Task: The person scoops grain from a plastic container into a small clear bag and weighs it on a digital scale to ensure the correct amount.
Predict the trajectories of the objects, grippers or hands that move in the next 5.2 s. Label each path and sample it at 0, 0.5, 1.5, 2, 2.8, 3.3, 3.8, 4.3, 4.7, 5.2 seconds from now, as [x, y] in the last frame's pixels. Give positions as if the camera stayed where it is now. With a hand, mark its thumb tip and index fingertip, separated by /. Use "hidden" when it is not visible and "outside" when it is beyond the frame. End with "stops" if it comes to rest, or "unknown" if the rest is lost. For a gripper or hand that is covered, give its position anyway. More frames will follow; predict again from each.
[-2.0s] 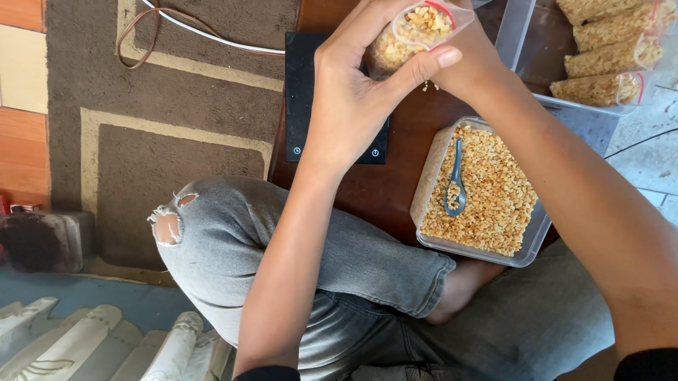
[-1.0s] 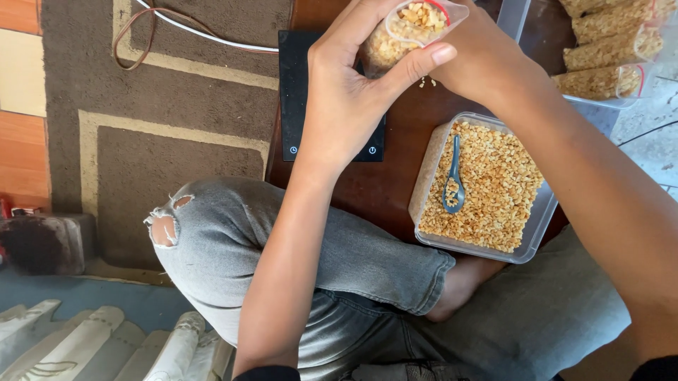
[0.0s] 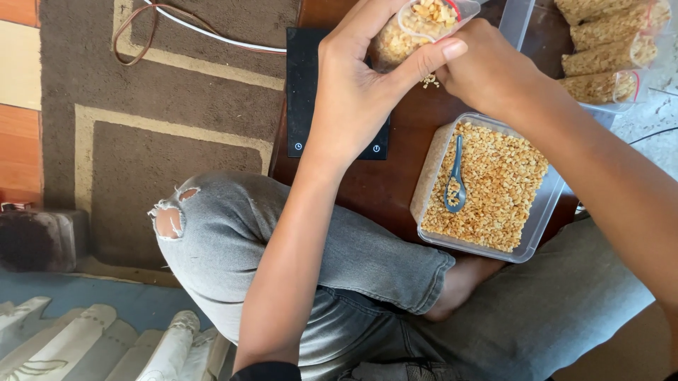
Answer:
small clear zip bag of grain: [417, 30] [419, 31] [418, 31] [418, 31] [419, 32] [426, 32] [433, 31] stops
left hand: [455, 43]/[438, 11] [456, 47]/[437, 3] [455, 44]/[438, 4] [454, 48]/[438, 2] [457, 48]/outside [464, 48]/[453, 1] [469, 47]/outside [470, 47]/[461, 4] [471, 50]/[457, 3] [468, 52]/[449, 13]
right hand: [436, 73]/[438, 63] [423, 78]/[442, 82] [438, 77]/[453, 86] [443, 81]/[445, 88] [501, 137]/[499, 140] [517, 168]/[517, 160] [481, 105]/[476, 103] [442, 79]/[427, 60] [433, 83]/[418, 62] [437, 73]/[422, 49]

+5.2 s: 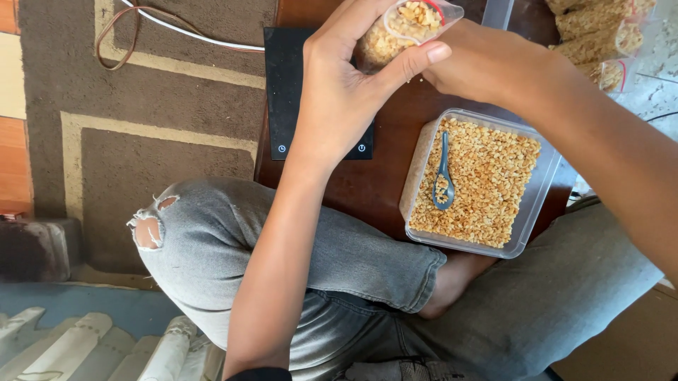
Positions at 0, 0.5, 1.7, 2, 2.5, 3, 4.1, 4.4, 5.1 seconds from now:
left hand: [440, 47]/[419, 7] [438, 45]/[416, 4] [434, 44]/[414, 2] [431, 41]/outside [436, 42]/[415, 2] [429, 45]/[406, 2] [433, 50]/[408, 26] stops
right hand: [419, 68]/[403, 44] [403, 76]/[386, 49] [410, 67]/[430, 63] [437, 74]/[431, 68] [457, 118]/[461, 122] [419, 65]/[414, 61] [402, 72]/[379, 52] [402, 68]/[385, 47] [480, 158]/[466, 161]

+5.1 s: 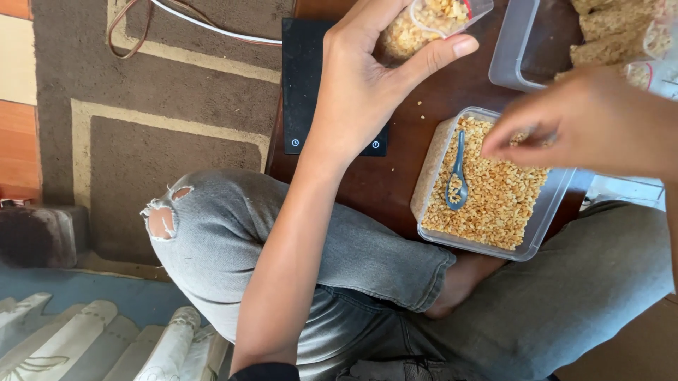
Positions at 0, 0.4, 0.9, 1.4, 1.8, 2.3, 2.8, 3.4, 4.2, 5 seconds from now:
left hand: [466, 44]/[444, 11] [465, 40]/[445, 7] [464, 36]/[441, 3] [466, 38]/[444, 0] [469, 39]/outside [469, 42]/[452, 5] [463, 36]/[444, 1] [462, 34]/[436, 7] [462, 33]/outside [471, 36]/[441, 12]
right hand: [499, 156]/[485, 159] [460, 95]/[458, 83] [413, 114]/[423, 59] [412, 99]/[411, 54] [441, 60]/[460, 47] [491, 205]/[485, 195] [393, 173]/[417, 104] [402, 122]/[404, 16] [511, 21]/[517, 35] [478, 141]/[485, 147]

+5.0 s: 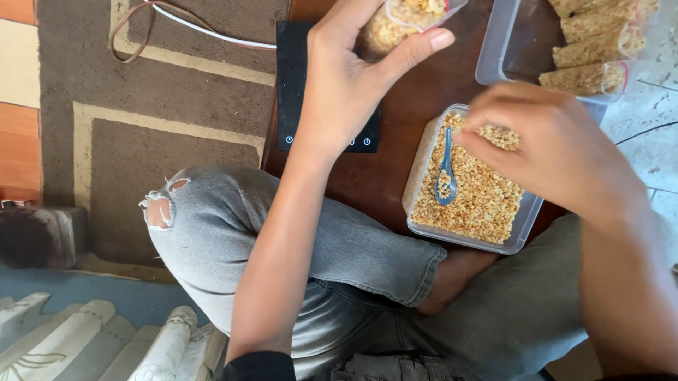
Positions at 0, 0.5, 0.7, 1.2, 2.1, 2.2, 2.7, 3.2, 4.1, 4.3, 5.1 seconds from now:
small clear zip bag of grain: [407, 19] [383, 9] [379, 3] [401, 11] [481, 78] [474, 73] [453, 56] [490, 105] [471, 88] [465, 80] [479, 105]
blue plastic spoon: [446, 171] [446, 171] [446, 171] [446, 171] [502, 168] [486, 176] [490, 181] [517, 178] [551, 141] [469, 176] [543, 150]
left hand: [444, 37]/[416, 16] [425, 27]/outside [415, 15]/outside [434, 29]/outside [507, 104]/[497, 47] [496, 90]/[493, 44] [483, 76]/[464, 26] [517, 132]/[514, 84] [506, 113]/[488, 64] [496, 99]/[485, 58] [508, 129]/[507, 78]
right hand: [460, 138]/[467, 144] [374, 51]/[365, 46] [381, 54]/[367, 54] [473, 106]/[469, 103] [520, 156]/[507, 149] [505, 162]/[486, 162] [510, 156]/[499, 156] [545, 145]/[537, 146] [596, 110]/[578, 117] [473, 165]/[463, 161] [574, 112]/[568, 111]

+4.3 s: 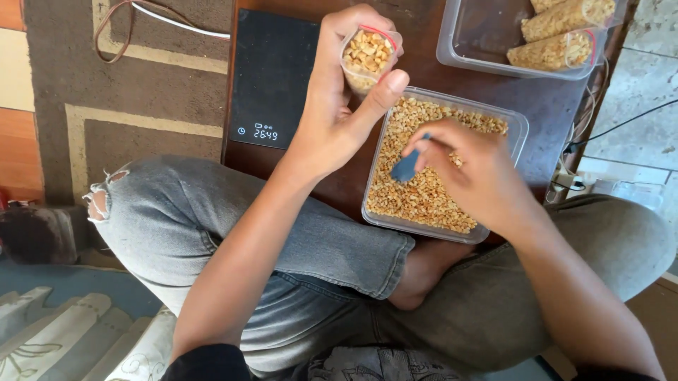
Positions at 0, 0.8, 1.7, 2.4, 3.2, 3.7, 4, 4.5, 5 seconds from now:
small clear zip bag of grain: [368, 58] [402, 85] [359, 59] [378, 68] [407, 87] [364, 54] [371, 57] [405, 86] [398, 83]
blue plastic spoon: [409, 162] [480, 131] [430, 145] [431, 158] [480, 80] [413, 155] [412, 162] [501, 106] [501, 69]
left hand: [401, 77]/[386, 32] [436, 110]/[428, 54] [392, 72]/[376, 38] [418, 87]/[402, 47] [436, 107]/[431, 69] [406, 68]/[386, 35] [402, 70]/[398, 39] [434, 106]/[424, 73] [429, 102]/[422, 60]
right hand: [419, 150]/[408, 146] [520, 88]/[511, 87] [451, 121]/[439, 120] [454, 118]/[441, 121] [533, 147]/[518, 135] [412, 136]/[404, 140] [421, 135]/[408, 137] [564, 57]/[549, 58] [579, 128]/[566, 105]

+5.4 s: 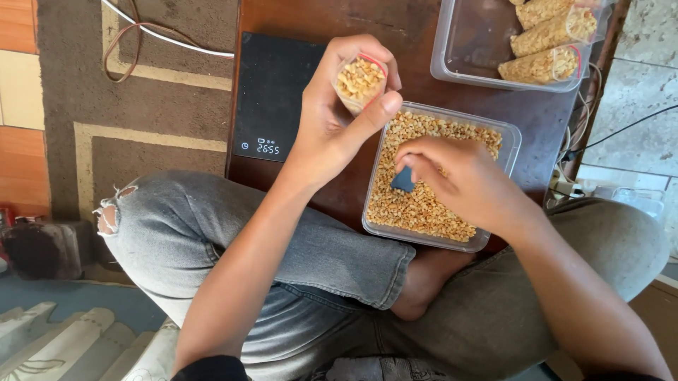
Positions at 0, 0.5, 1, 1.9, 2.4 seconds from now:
small clear zip bag of grain: [359, 81] [375, 81] [389, 92] [361, 78] [367, 82]
blue plastic spoon: [405, 176] [420, 171] [453, 146] [443, 149] [407, 176]
left hand: [398, 99]/[389, 67] [408, 99]/[397, 57] [420, 111]/[411, 71] [392, 95]/[387, 63] [398, 94]/[393, 68]
right hand: [407, 165]/[399, 163] [435, 132]/[420, 138] [488, 102]/[476, 103] [479, 114]/[462, 115] [422, 147]/[406, 150]

